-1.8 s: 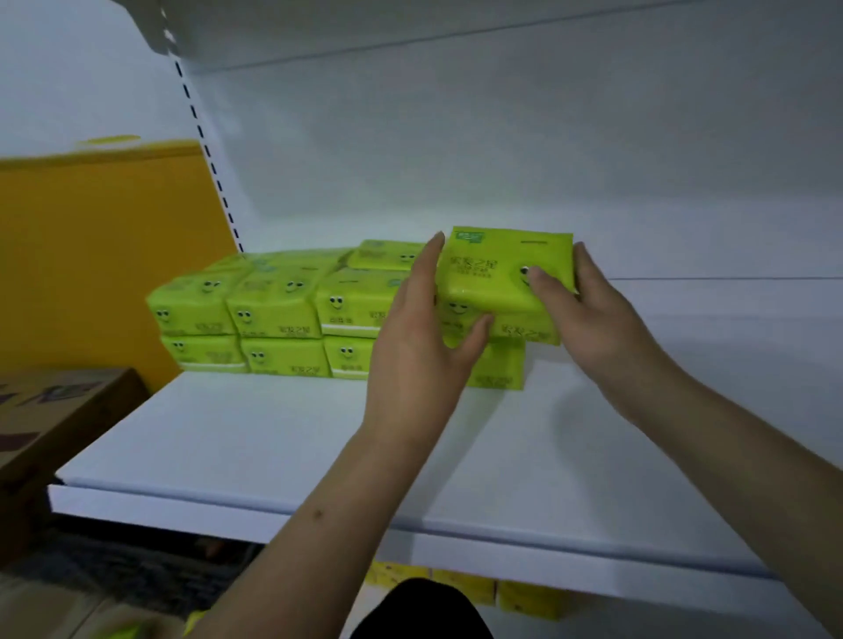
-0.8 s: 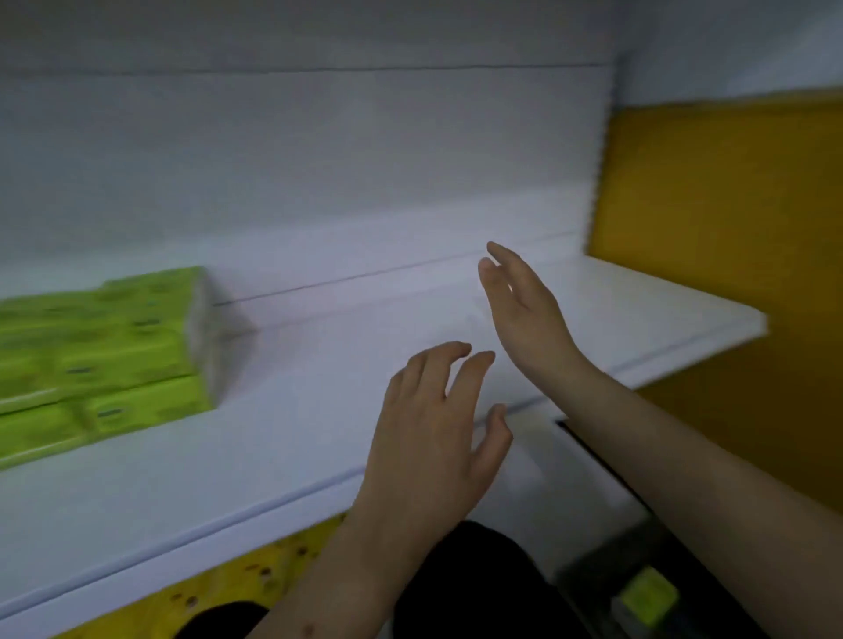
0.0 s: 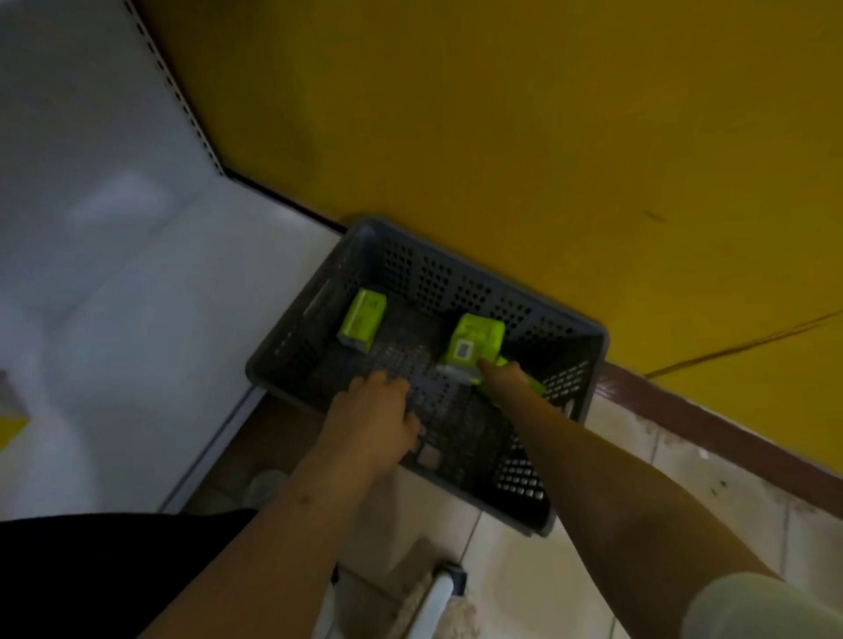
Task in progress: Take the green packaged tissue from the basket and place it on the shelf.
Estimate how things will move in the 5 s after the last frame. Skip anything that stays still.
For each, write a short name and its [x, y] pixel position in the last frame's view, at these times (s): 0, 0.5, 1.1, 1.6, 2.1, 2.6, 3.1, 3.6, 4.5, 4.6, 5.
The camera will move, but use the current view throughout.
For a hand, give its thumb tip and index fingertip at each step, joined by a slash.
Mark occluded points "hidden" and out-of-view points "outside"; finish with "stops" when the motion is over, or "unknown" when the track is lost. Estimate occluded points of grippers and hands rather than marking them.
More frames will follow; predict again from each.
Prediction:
green tissue pack: [473, 347] [466, 340] [303, 266] hidden hidden hidden hidden hidden hidden hidden hidden
green tissue pack: [527, 382] [527, 382] [527, 382] [527, 382] [527, 382] [527, 382] [527, 382] [527, 382] [489, 385] [475, 379] [373, 276]
left hand: [414, 409]/[405, 381] [391, 365]/[384, 357] [295, 241]/[215, 197] unknown
right hand: [478, 356]/[506, 367] [468, 345]/[471, 358] [339, 319]/[347, 236] unknown

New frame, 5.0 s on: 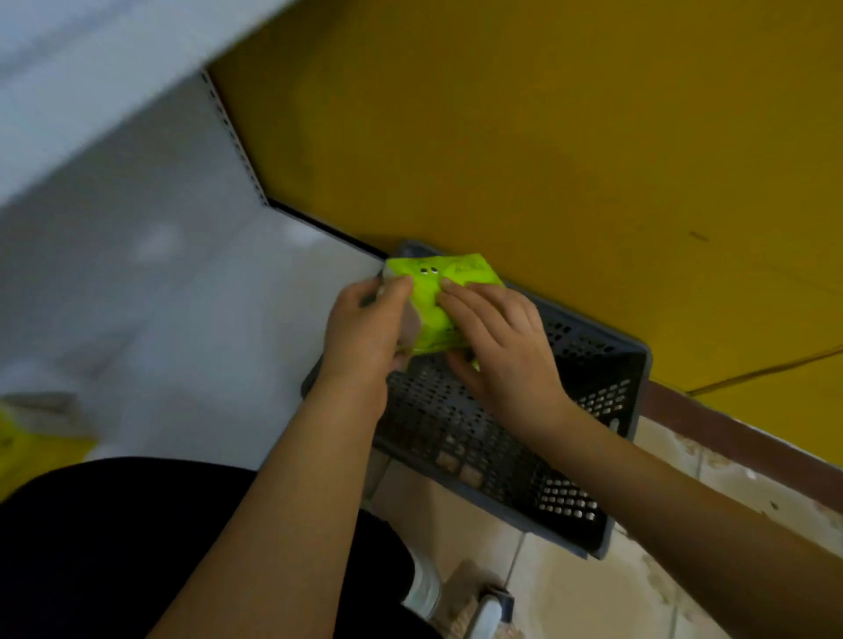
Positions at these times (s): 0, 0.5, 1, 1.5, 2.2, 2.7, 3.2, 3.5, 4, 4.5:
green tissue pack: [497, 371] [497, 371] [497, 371] [497, 371] [497, 371] [497, 371] [485, 369] [476, 368] [471, 279] outside

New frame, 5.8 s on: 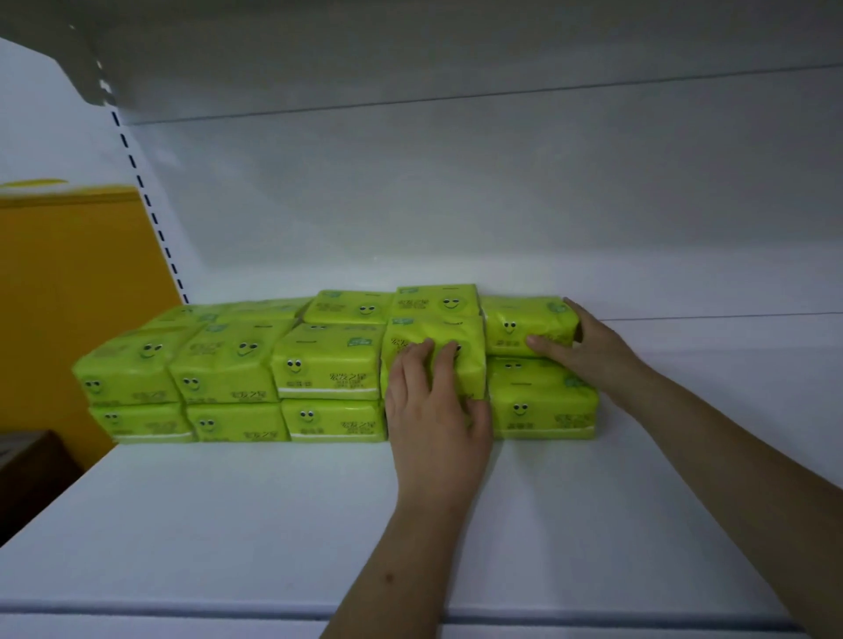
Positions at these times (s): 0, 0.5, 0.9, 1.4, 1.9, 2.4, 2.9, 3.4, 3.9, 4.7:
green tissue pack: [529, 324] [516, 314] stops
green tissue pack: outside outside outside outside outside outside outside [779, 395] [554, 365] [545, 359]
left hand: [468, 399]/[451, 348] [516, 396]/[473, 349] outside outside outside outside outside [784, 396]/[694, 312] [540, 397]/[498, 311] [519, 392]/[497, 310]
right hand: [521, 338]/[547, 306] [650, 323]/[677, 305] outside outside outside outside outside [817, 477]/[836, 342] [575, 390]/[598, 316] [551, 377]/[602, 317]

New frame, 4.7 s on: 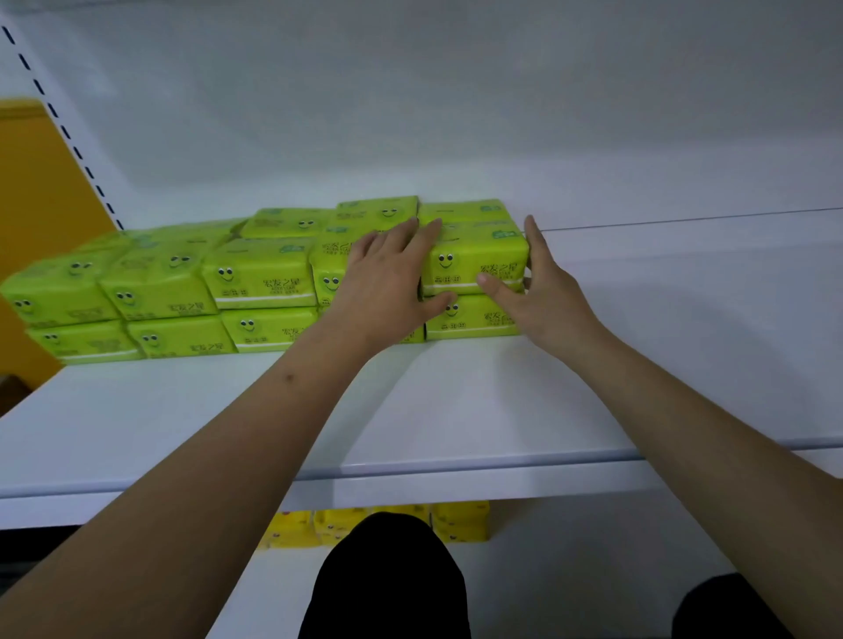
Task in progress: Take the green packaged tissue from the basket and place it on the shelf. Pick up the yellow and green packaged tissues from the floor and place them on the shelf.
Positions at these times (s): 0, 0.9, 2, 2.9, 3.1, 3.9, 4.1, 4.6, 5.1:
yellow tissue pack: hidden hidden outside [335, 598] [468, 526] [515, 521] [523, 528] stops
left hand: [450, 291]/[428, 212] [413, 324]/[367, 255] outside outside/[299, 574] [443, 562]/[431, 502] [439, 590]/[434, 555] outside outside outside
right hand: [479, 274]/[531, 217] [437, 267]/[496, 192] outside [338, 537]/[345, 536] [479, 491]/[484, 487] [520, 515]/[551, 503] [432, 545]/[439, 522] outside outside

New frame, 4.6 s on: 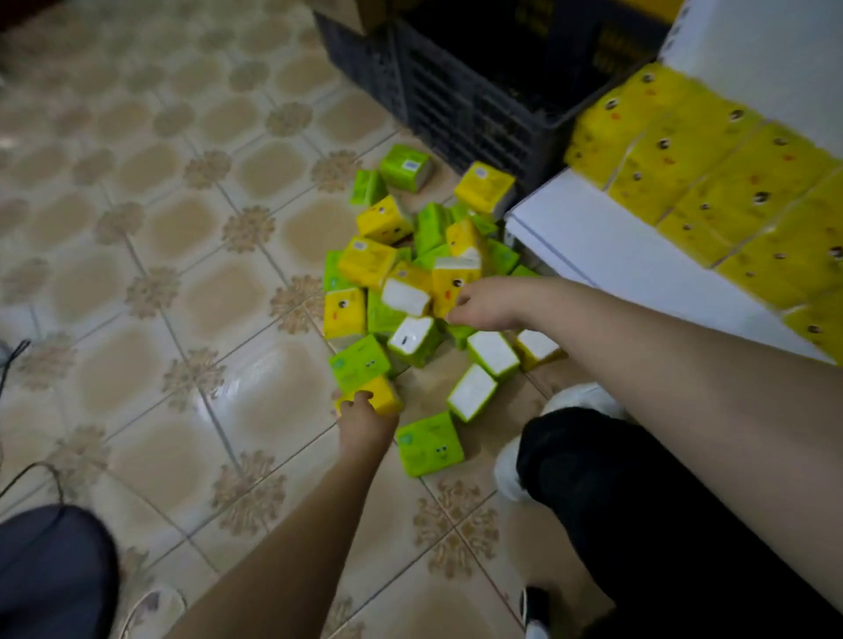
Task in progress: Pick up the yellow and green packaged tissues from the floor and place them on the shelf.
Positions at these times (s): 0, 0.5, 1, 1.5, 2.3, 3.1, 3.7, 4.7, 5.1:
yellow tissue pack: [370, 397] [382, 398] [525, 279] outside outside outside stops
green tissue pack: [472, 393] [472, 393] [472, 393] [472, 393] [472, 393] [472, 393] [472, 393] outside hidden
left hand: [391, 416]/[366, 400] [388, 416]/[358, 405] [524, 318]/[518, 257] outside outside [587, 337]/[600, 333] [471, 422]/[438, 389] outside unknown
right hand: [440, 310]/[454, 318] [442, 352]/[449, 357] [565, 224]/[549, 252] outside outside [827, 267]/[839, 259] [480, 351]/[490, 374] outside unknown

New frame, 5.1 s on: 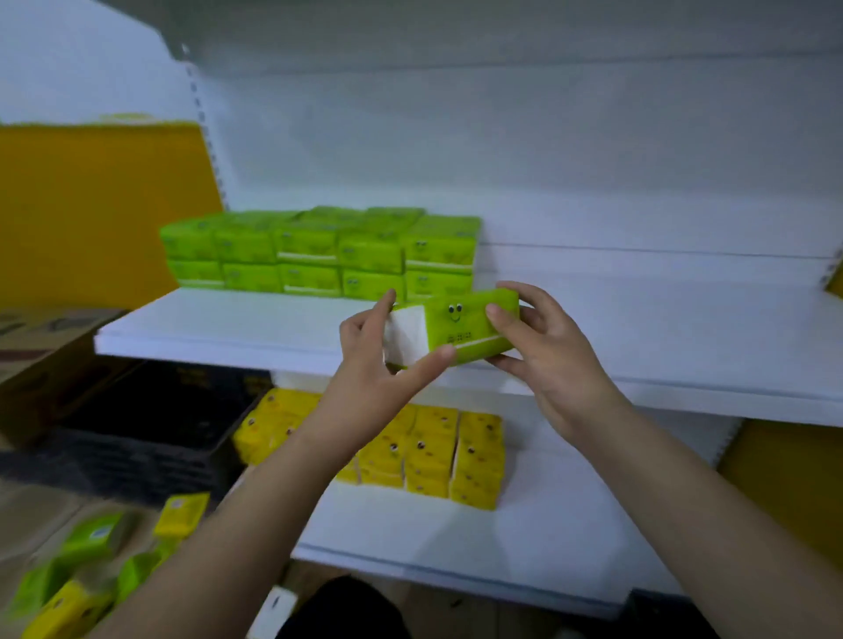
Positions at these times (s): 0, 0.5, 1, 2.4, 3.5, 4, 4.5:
green tissue pack: [454, 328] [545, 273] [505, 258] hidden [512, 258] stops
green tissue pack: hidden hidden hidden outside [377, 260] [520, 293] [505, 282]
left hand: [457, 351]/[396, 285] [526, 271]/[534, 254] [520, 286]/[527, 262] outside [350, 261]/[333, 271] [494, 312]/[490, 284] [490, 319]/[500, 287]
right hand: [488, 305]/[495, 286] [567, 272]/[582, 253] [523, 274]/[526, 266] outside [410, 254]/[443, 209] [528, 303]/[545, 275] [517, 266]/[537, 255]

